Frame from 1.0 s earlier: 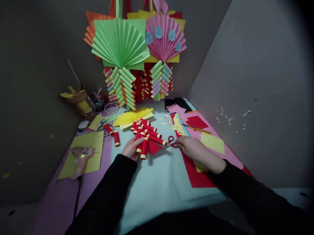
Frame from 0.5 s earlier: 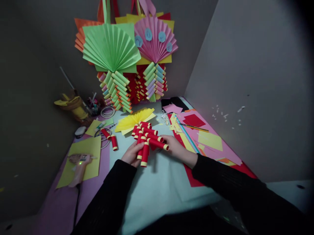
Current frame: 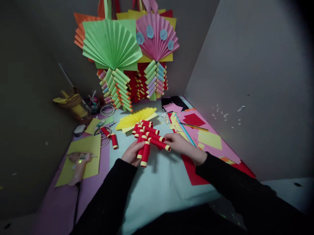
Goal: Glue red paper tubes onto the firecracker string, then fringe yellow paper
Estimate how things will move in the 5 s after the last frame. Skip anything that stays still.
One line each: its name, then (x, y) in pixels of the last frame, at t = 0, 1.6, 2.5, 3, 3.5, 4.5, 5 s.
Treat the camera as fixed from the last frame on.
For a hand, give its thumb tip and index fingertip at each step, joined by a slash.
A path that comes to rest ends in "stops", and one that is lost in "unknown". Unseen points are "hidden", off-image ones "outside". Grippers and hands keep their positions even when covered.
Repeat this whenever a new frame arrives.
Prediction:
red paper firecracker string with yellow fan: (146, 135) (140, 133) stops
red-handled scissors: hidden (167, 142) (169, 139) (168, 141) (165, 135) (158, 135) (158, 135)
left hand: (147, 142)/(148, 138) (138, 141)/(136, 134) (136, 139)/(137, 136) (133, 139)/(134, 137) (134, 138)/(136, 138) (133, 136)/(133, 136) (131, 136)/(131, 136)

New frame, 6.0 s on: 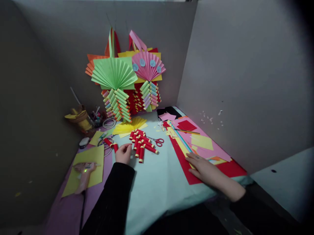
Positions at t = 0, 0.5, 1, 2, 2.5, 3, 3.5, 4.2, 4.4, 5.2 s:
yellow paper sheet: (85, 170) (85, 170) (85, 170) (85, 170) (83, 170) (89, 171) (84, 171) (82, 164) (84, 153) (114, 128)
pink hot glue gun: (85, 174) (85, 174) (85, 174) (85, 174) (85, 174) (85, 174) (79, 188) (66, 204) (67, 202) (74, 187)
left hand: (131, 145)/(131, 145) (132, 147)/(133, 146) (132, 147)/(133, 147) (124, 150)/(121, 143) (126, 153)/(125, 148) (125, 153)/(126, 147) (79, 201)/(71, 200) (67, 222)/(62, 219) (69, 220)/(65, 217) (69, 203)/(65, 200)
right hand: (191, 170)/(185, 159) (192, 164)/(186, 163) (192, 183)/(179, 174) unknown

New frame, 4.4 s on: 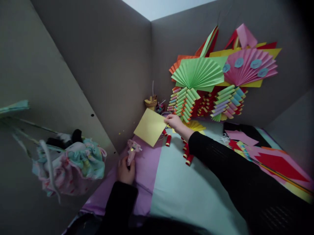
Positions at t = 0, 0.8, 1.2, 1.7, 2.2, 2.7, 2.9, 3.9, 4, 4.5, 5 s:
yellow paper sheet: (150, 127) (177, 119) (181, 126) (210, 155) (206, 153) (231, 146) (233, 143) (217, 150) (219, 151) (226, 151) (234, 151)
pink hot glue gun: (132, 151) (137, 145) (142, 144) (146, 142) stops
thin white tape ring: hidden hidden hidden (201, 154) (196, 158) (150, 130) (154, 121) (158, 121) stops
left hand: (132, 161)/(130, 158) (135, 152)/(132, 149) (144, 149)/(140, 142) (183, 149)/(185, 147) (194, 150)/(195, 149) (149, 126)/(148, 128) (154, 118)/(152, 119) (210, 143)/(208, 140) (207, 141)/(206, 141) (209, 142)/(210, 142) (209, 148)/(214, 143)
right hand: (165, 121)/(166, 122) (191, 128)/(195, 128) (201, 132)/(201, 132) (210, 140)/(211, 140) (213, 140)/(213, 140) (237, 129)/(235, 128) (248, 129)/(244, 128) (251, 158)/(244, 156) (251, 158)/(244, 157) (260, 158)/(258, 157) (270, 163)/(266, 161)

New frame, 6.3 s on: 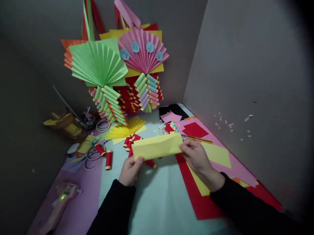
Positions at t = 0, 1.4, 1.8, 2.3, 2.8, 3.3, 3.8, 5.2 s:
yellow paper sheet: (158, 147) (159, 150) (159, 151) (160, 151) (160, 151) (161, 151) (163, 152) (148, 141)
left hand: (143, 156)/(147, 165) (142, 155)/(138, 159) (142, 154)/(137, 160) (143, 155)/(137, 160) (143, 155)/(137, 152) (144, 155)/(141, 152) (147, 159)/(142, 165) (140, 160)/(140, 153)
right hand: (179, 144)/(182, 147) (179, 144)/(185, 142) (179, 144)/(185, 143) (180, 144)/(184, 142) (180, 145)/(185, 142) (180, 145)/(185, 142) (181, 143)/(187, 141) (143, 160)/(150, 165)

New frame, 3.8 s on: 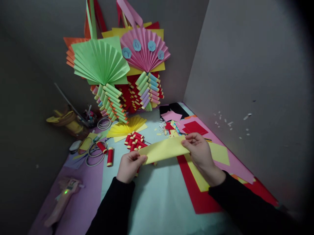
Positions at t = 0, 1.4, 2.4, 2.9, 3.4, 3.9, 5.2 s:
yellow paper sheet: (163, 149) (149, 138) (156, 141) (157, 149) (157, 147) (136, 153) (136, 145)
left hand: (148, 156)/(143, 162) (142, 156)/(141, 150) (150, 157)/(148, 152) (144, 154)/(145, 151) (142, 154)/(142, 150) (149, 157)/(150, 154) (139, 152)/(137, 153)
right hand: (182, 141)/(187, 139) (145, 157)/(151, 161) (192, 128)/(190, 134) (175, 135)/(178, 141) (176, 134)/(177, 140) (158, 147)/(159, 150) (157, 147)/(156, 144)

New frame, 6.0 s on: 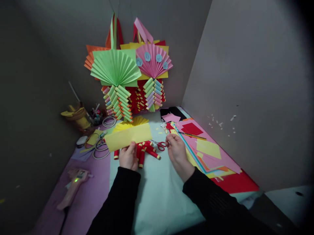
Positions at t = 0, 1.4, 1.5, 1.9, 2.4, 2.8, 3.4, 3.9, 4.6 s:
red-handled scissors: (159, 144) (159, 144) (158, 144) (162, 146) (159, 149) (158, 153) (158, 151) stops
yellow paper sheet: (129, 137) (125, 141) (123, 142) (126, 141) (126, 142) (127, 144) (129, 145) (128, 145) (129, 148)
left hand: (138, 142)/(134, 142) (138, 141)/(135, 140) (136, 141)/(134, 140) (140, 141)/(141, 144) (141, 142)/(143, 150) (142, 144)/(146, 153) (144, 145)/(148, 154) stops
right hand: (166, 136)/(167, 140) (165, 144)/(165, 146) (163, 145)/(163, 146) (165, 146)/(166, 148) (159, 158)/(159, 153) (159, 164)/(158, 158) (157, 161)/(158, 157) (157, 160)/(158, 156) (156, 157)/(159, 157)

